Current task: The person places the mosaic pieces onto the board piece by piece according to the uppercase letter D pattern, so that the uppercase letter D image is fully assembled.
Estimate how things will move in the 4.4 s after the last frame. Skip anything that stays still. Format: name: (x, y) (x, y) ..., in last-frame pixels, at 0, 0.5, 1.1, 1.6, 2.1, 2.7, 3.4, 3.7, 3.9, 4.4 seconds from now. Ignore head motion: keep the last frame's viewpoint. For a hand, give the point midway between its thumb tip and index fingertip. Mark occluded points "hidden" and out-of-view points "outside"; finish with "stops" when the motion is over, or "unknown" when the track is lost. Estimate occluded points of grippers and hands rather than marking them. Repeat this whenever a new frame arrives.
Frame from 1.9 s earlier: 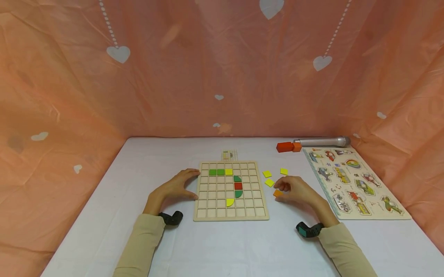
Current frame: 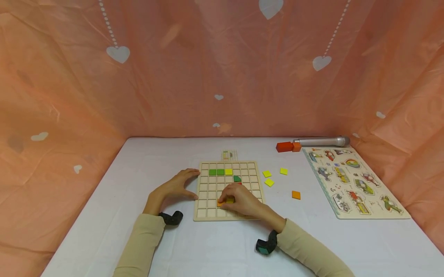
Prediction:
orange square tile: (296, 195) (296, 195) (296, 195) (296, 195) (296, 195) (295, 194) (270, 192) (250, 189) (240, 190) (218, 200)
right hand: (216, 206) (220, 199) (259, 179) (284, 181) (291, 192) (292, 195) (266, 193) (248, 191) (238, 191) (214, 201)

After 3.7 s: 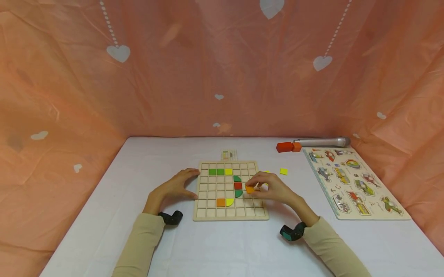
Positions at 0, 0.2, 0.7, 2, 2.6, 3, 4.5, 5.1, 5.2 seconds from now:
orange square tile: (250, 189) (239, 190) (217, 199) (211, 204) stops
yellow square tile: (267, 172) (267, 172) (267, 172) (267, 172) (267, 172) hidden (255, 168) (225, 179) (221, 182)
right hand: (247, 190) (237, 191) (214, 201) (207, 206) (234, 177) (253, 168) (250, 169) (220, 181) (217, 184)

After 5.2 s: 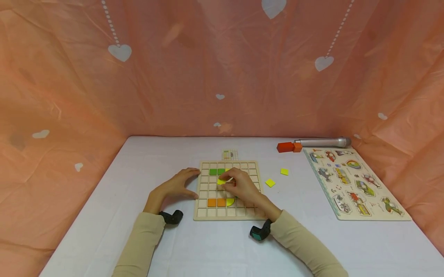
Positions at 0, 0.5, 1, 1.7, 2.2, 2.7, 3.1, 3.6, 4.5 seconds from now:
yellow square tile: (222, 182) (213, 194) stops
yellow square tile: (270, 182) (270, 182) (270, 182) (270, 182) (270, 182) (270, 182) (270, 182) (264, 176) (221, 178)
right hand: (218, 183) (209, 194) (210, 195) (242, 176) (259, 175) (264, 183) (266, 183) (259, 178) (217, 178)

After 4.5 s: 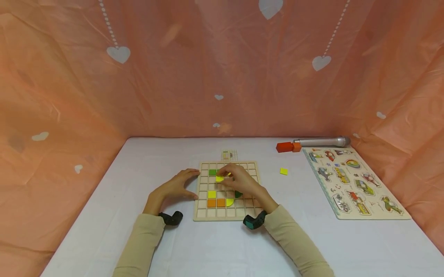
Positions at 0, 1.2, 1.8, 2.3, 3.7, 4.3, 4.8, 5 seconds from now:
yellow square tile: (220, 178) (211, 187) stops
yellow square tile: (284, 172) (284, 172) (284, 172) (284, 172) (283, 170) (275, 163) (250, 159) (238, 158)
right hand: (216, 179) (209, 188) (216, 179) (246, 167) (278, 171) (271, 163) (245, 159) (234, 158)

